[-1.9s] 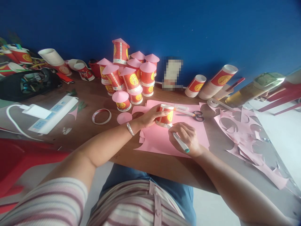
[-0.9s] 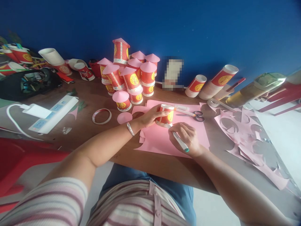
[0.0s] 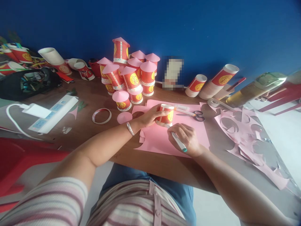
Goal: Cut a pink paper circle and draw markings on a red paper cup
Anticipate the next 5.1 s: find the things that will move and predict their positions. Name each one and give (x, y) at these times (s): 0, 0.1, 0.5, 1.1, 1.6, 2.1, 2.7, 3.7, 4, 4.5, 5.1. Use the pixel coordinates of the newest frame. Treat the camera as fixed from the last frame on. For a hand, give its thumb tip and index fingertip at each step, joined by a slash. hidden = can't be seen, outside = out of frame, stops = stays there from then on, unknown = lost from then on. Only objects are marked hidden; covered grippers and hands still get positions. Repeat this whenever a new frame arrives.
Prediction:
left hand: (172, 113)/(169, 114) (172, 113)/(169, 114) (172, 113)/(173, 113) (171, 112)/(169, 114) (171, 112)/(170, 114) (171, 113)/(169, 114) (173, 112)/(171, 114) (168, 108)/(171, 105) (168, 107)/(171, 106) (171, 110)/(168, 110) (170, 112)/(169, 110)

